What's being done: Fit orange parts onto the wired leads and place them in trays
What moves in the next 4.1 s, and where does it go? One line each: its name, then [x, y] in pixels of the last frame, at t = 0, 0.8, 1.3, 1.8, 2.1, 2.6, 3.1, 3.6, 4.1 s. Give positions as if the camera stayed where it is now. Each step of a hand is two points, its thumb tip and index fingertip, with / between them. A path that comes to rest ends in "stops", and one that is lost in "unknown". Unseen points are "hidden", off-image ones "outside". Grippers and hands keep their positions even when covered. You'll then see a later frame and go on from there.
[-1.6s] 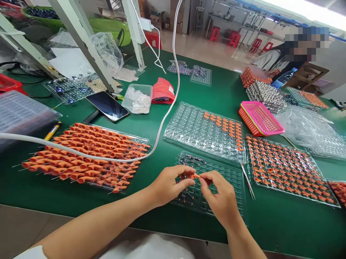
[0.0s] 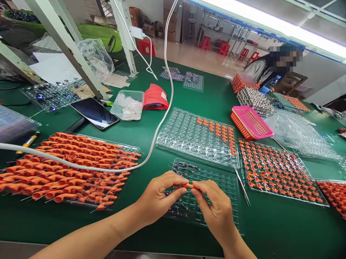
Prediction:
small orange part with wired lead: [189, 186] [189, 189] [189, 189] [190, 188] [190, 189] [188, 188] [188, 185] [189, 190] [185, 192]
right hand: [197, 191]/[192, 186] [198, 194]/[193, 191] [197, 196]/[191, 189] [197, 194]/[191, 189] [197, 195]/[191, 190] [196, 195]/[192, 189] [196, 191]/[193, 189] [196, 191]/[192, 191] [207, 194]/[202, 186]

